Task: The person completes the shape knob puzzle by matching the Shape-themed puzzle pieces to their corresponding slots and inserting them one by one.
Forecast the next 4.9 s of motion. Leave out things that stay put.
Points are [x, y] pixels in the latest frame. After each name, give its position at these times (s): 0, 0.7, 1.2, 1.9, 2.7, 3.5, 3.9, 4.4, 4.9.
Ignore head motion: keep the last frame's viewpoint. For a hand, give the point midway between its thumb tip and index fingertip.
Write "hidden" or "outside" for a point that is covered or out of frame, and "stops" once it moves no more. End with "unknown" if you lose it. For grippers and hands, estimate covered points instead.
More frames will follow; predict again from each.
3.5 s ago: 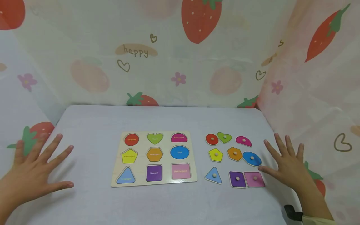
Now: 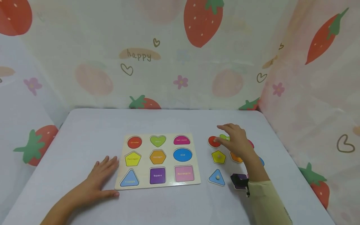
red circle puzzle piece: [214, 141] [214, 142] [214, 141] [212, 138] [180, 131] [149, 134] [137, 138] [135, 141] [134, 142]
right hand: [211, 132] [208, 138] [209, 140] [207, 136] [178, 130] [149, 132] [138, 135] [135, 137] [134, 139]

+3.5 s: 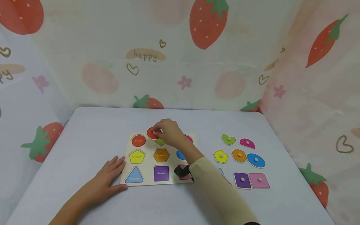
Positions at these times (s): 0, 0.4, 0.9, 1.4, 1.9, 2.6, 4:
red circle puzzle piece: [154, 133] [142, 137] [139, 139] stops
right hand: [153, 131] [142, 134] [139, 136] [138, 137] [138, 137] [142, 143] [199, 124]

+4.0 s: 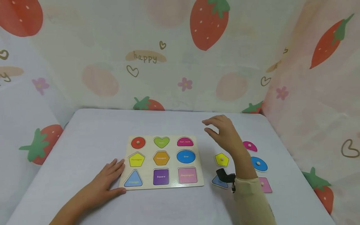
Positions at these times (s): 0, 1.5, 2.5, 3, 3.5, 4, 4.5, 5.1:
green heart puzzle piece: hidden [230, 142] [229, 138] [224, 129] [212, 127] [196, 130] [176, 133] [161, 137]
right hand: [200, 126] [225, 137] [224, 135] [220, 127] [209, 126] [194, 129] [175, 131] [161, 135]

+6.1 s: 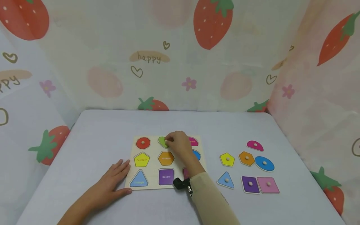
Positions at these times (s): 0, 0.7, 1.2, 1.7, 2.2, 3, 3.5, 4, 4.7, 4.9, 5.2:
magenta semicircle puzzle piece: [255, 146] [255, 146] [255, 146] [255, 146] [255, 146] [255, 146] [255, 146] [255, 145] [254, 139] [251, 137] [244, 133]
right hand: [164, 138] [165, 137] [174, 125] [204, 126] [230, 124] [249, 134] [247, 140] [247, 142] [245, 137] [243, 134] [236, 131]

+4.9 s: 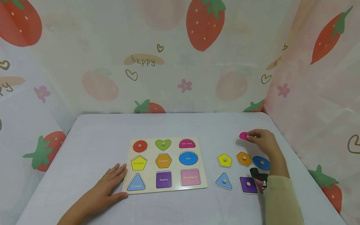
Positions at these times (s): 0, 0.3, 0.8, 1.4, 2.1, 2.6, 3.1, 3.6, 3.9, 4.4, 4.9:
magenta semicircle puzzle piece: [247, 136] [239, 133] [218, 134] [197, 134] [187, 139] [186, 142] stops
right hand: [240, 134] [233, 131] [214, 131] [194, 132] [184, 136] [183, 139] [183, 140] [183, 140] [183, 140] [185, 141] [200, 146]

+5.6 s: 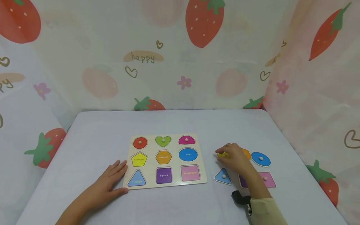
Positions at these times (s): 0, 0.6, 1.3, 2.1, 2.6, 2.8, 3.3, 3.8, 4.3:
yellow pentagon puzzle piece: [224, 156] [225, 156] [220, 151] [184, 145] [156, 147] [149, 150] [142, 158] stops
right hand: [212, 153] [219, 151] [214, 148] [180, 141] [155, 144] [149, 146] [142, 153] stops

